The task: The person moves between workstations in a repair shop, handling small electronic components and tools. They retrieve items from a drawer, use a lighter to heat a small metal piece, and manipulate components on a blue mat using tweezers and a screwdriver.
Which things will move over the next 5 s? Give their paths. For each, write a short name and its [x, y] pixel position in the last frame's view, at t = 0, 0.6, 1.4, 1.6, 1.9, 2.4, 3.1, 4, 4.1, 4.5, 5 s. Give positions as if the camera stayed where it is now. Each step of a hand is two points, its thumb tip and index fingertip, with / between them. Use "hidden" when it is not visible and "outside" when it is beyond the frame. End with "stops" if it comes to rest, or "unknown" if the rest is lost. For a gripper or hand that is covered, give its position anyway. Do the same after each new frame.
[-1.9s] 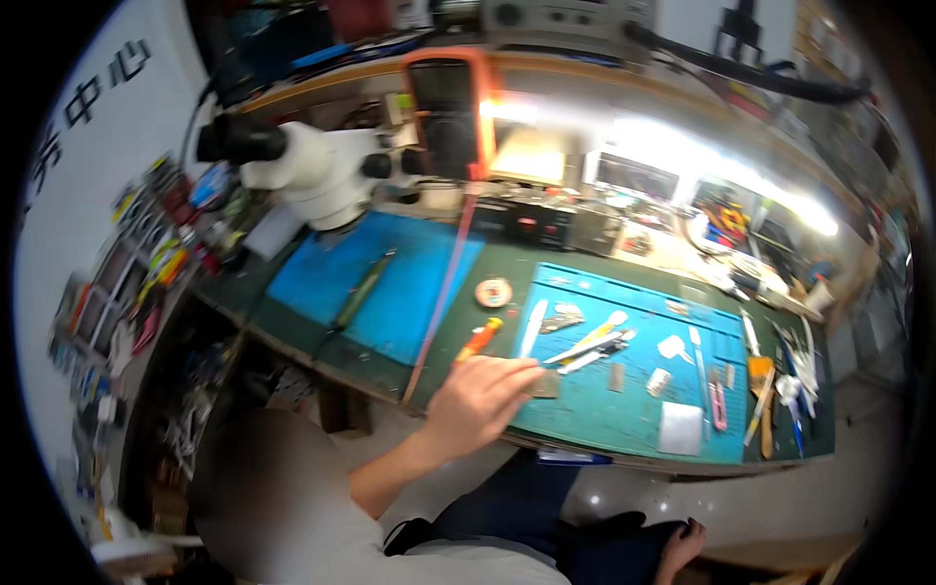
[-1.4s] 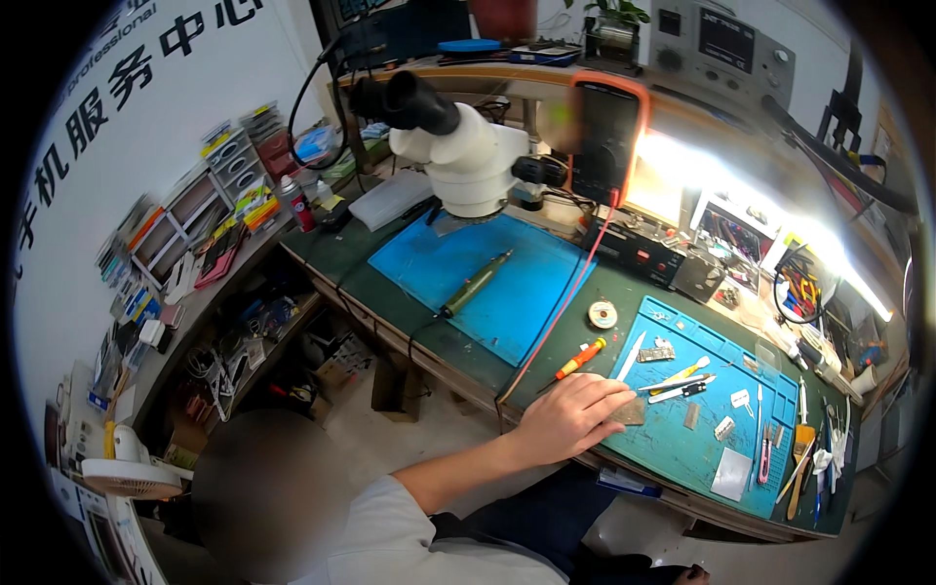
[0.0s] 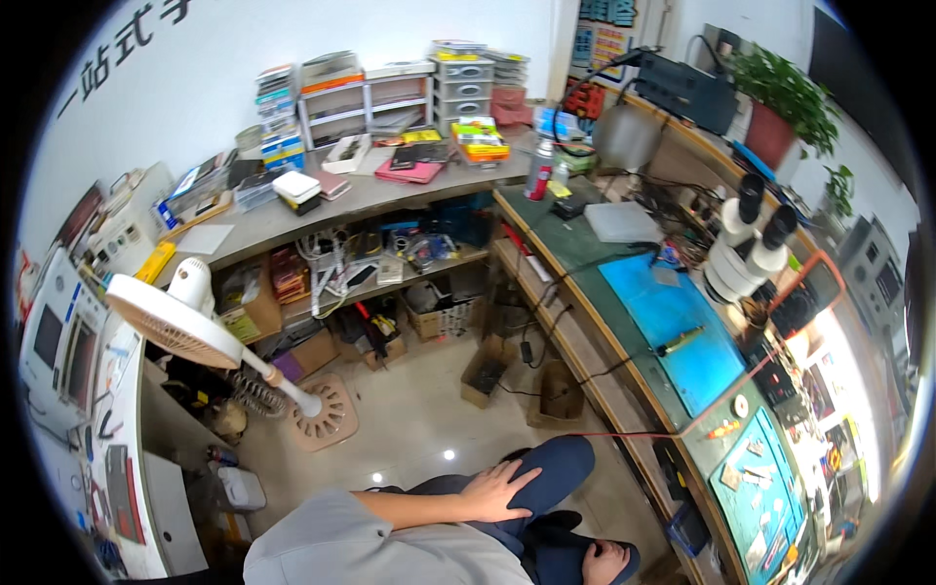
translucent perforated sheet: hidden hidden hidden [126, 537] [126, 537] [126, 537] [126, 537] [129, 545] [120, 534] [99, 498] [123, 513]
left hand: [528, 514]/[539, 468] [510, 442]/[504, 406] outside outside outside outside outside [162, 578]/[175, 578] [159, 561]/[171, 561] [136, 533]/[135, 546] unknown
right hand: [594, 547]/[600, 544] [596, 514]/[601, 511] [504, 384]/[504, 385] [471, 349]/[468, 350] [398, 351]/[396, 354] [154, 467]/[159, 469] [134, 499]/[122, 496] [132, 544]/[134, 536] [124, 531]/[126, 528] [97, 480]/[96, 494] [120, 495]/[118, 498]

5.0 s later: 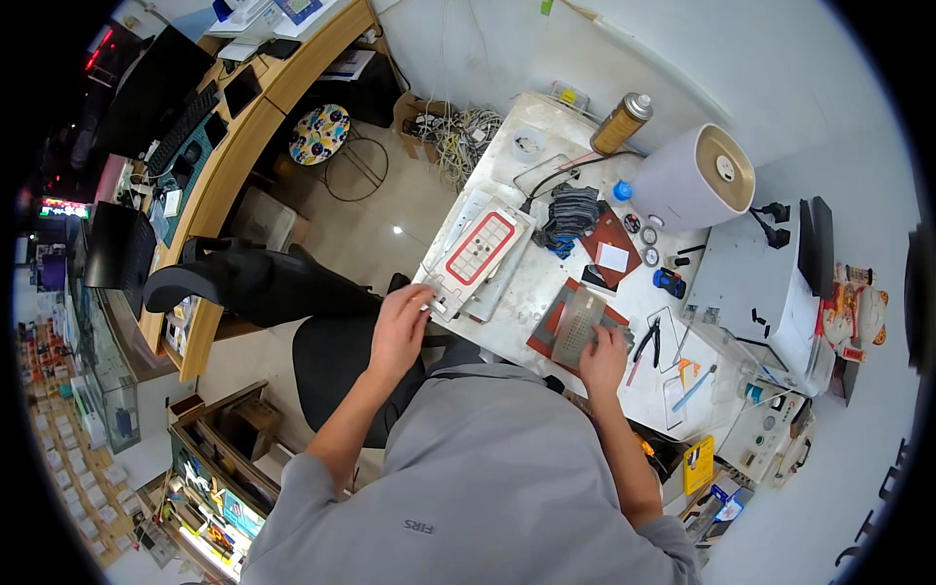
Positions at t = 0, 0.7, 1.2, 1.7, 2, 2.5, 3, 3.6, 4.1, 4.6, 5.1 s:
translucent perforated sheet: [579, 326] [584, 316] [584, 316] [584, 316] [582, 325] [576, 329] [575, 327] [577, 333] [637, 337] [563, 339] [481, 253]
left hand: [427, 312]/[433, 296] [449, 304]/[454, 285] [494, 304]/[505, 292] [573, 354]/[595, 339] [567, 348]/[577, 320] [563, 349]/[553, 325] [556, 348]/[555, 318] [554, 324]/[558, 311] [559, 331]/[562, 310] [516, 357]/[520, 353] [436, 286]/[432, 254]
right hand: [591, 341]/[595, 325] [515, 234]/[511, 209] [509, 312]/[511, 297] [591, 337]/[570, 326] [608, 315]/[602, 307] [602, 247]/[611, 226] [575, 317]/[598, 298] [597, 314]/[604, 306] [654, 345]/[648, 336] [599, 301]/[595, 298] [516, 229]/[519, 227]

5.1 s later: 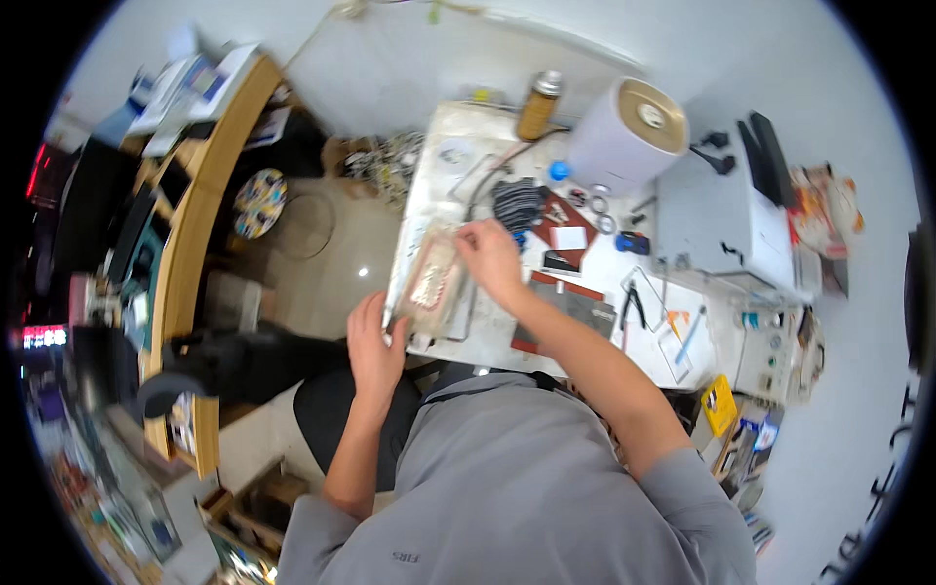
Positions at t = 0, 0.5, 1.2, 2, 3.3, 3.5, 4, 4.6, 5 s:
gray striped work gloves: [516, 205] [516, 205] [516, 205] [516, 205] [516, 205] [516, 205] [516, 205] [508, 203] [596, 214]
small clear plastic bag: [553, 313] [557, 309] [540, 316] [548, 356] [611, 321] [616, 307] [639, 337] hidden hidden
small thin metal piece: hidden hidden hidden [520, 346] [510, 338] [510, 336] [488, 348] [460, 364] [440, 374]
left hand: [401, 322]/[387, 294] [426, 323]/[425, 285] [519, 343]/[520, 332] [531, 351]/[532, 329] [504, 351]/[507, 346] [504, 350]/[507, 344] [488, 345]/[493, 339] [453, 362]/[457, 350] [432, 378]/[434, 363]
right hand: [460, 242]/[463, 239] [467, 250]/[474, 240] [519, 350]/[529, 318] [551, 352]/[546, 349] [612, 333]/[611, 327] [617, 317]/[618, 310] [617, 339]/[629, 332] [501, 241]/[495, 213] [586, 253]/[596, 228]

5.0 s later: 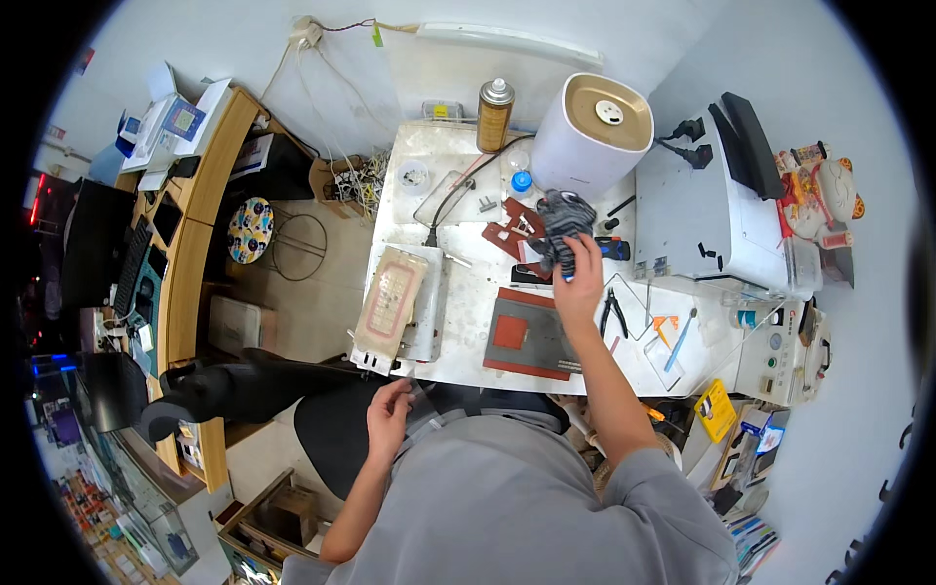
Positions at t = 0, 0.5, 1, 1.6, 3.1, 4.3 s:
gray striped work gloves: [563, 227] [553, 271] [631, 310] [611, 271] [594, 256] [594, 256]
small thin metal piece: [414, 392] hidden hidden hidden [436, 442] [438, 380]
flat silver metal strip: [458, 262] [458, 262] [458, 262] [458, 262] [467, 255] [515, 334]
left hand: [405, 396]/[408, 381] [426, 405]/[428, 391] [453, 366]/[460, 353] [457, 362]/[464, 349] [431, 453]/[427, 441] [452, 397]/[440, 377]
right hand: [556, 267]/[563, 241] [568, 286]/[575, 263] [634, 326]/[644, 310] [609, 295]/[624, 270] [472, 263]/[474, 260] [516, 330]/[516, 324]

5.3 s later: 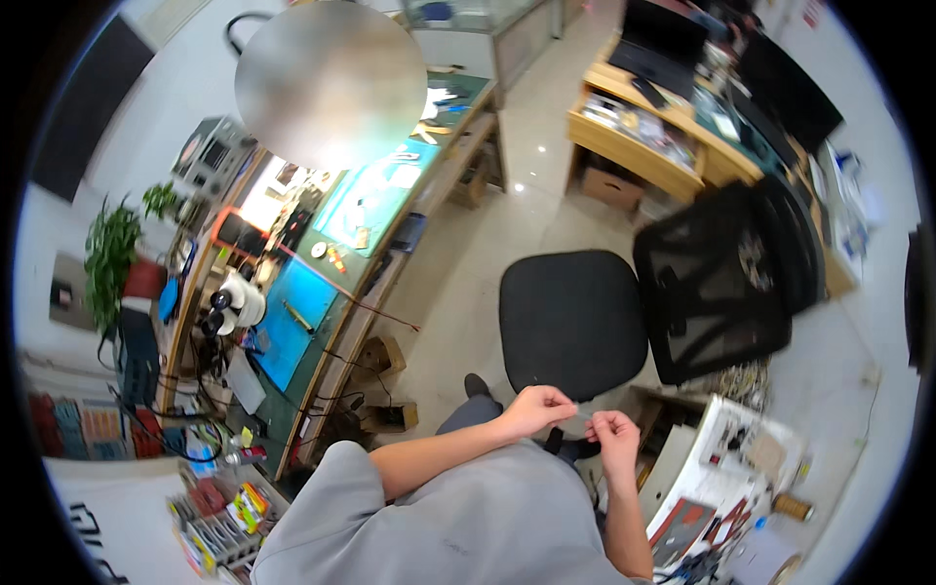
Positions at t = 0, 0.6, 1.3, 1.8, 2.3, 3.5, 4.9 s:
flat silver metal strip: [584, 420] [380, 332] [410, 176] [409, 170] [419, 130] [397, 199] [582, 155]
yellow-handled tweezers: hidden hidden [360, 217] [360, 217] [360, 217] [360, 217] [543, 218]
left hand: [572, 409]/[570, 410] [395, 345]/[398, 347] [375, 255]/[365, 250] [357, 247]/[353, 247] [388, 210]/[382, 205] [424, 228]/[432, 227] [561, 183]/[567, 192]
right hand: [596, 414]/[592, 418] [407, 340]/[413, 338] [431, 185]/[438, 187] [428, 182]/[434, 183] [433, 147]/[437, 143] [420, 203]/[420, 206] [656, 163]/[654, 163]

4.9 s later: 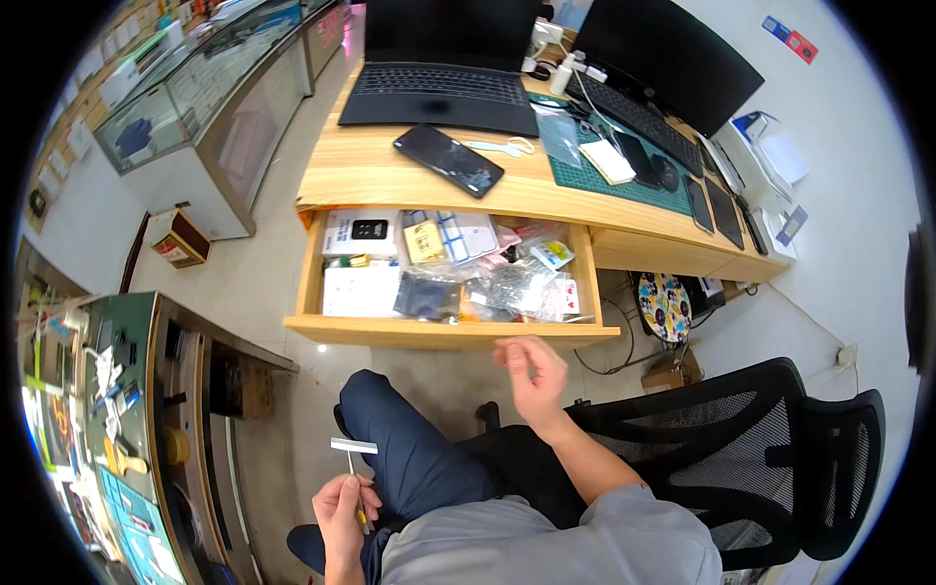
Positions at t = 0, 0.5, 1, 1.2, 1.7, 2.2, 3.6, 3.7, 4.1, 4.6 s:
flat silver metal strip: [354, 446] [394, 404] [393, 371] [389, 387] [376, 409] [404, 395] [440, 352] [440, 350] [443, 365] [453, 359]
yellow-handled tweezers: [357, 494] [364, 466] [369, 433] [364, 445] [361, 460] [375, 442] [389, 408] [386, 404] [375, 415] [391, 410]
wooden drawer with packets and cards: [450, 281] [450, 281] [450, 281] [458, 281] [456, 243] [471, 242] stops
left hand: [349, 477]/[368, 483] [382, 433]/[398, 445] [387, 401]/[402, 412] [377, 413]/[391, 425] [366, 438]/[382, 446] [386, 420]/[398, 431] [422, 366]/[428, 384] [423, 365]/[430, 382] [428, 381]/[433, 398] [436, 378]/[442, 395]
right hand: [513, 345]/[508, 342] [637, 295]/[638, 286] [596, 359]/[589, 361] [484, 349]/[484, 353] [480, 250]/[476, 260] [621, 275]/[596, 263] [681, 274]/[683, 274] [671, 272]/[672, 272] [637, 287]/[637, 297] [597, 256]/[599, 258]

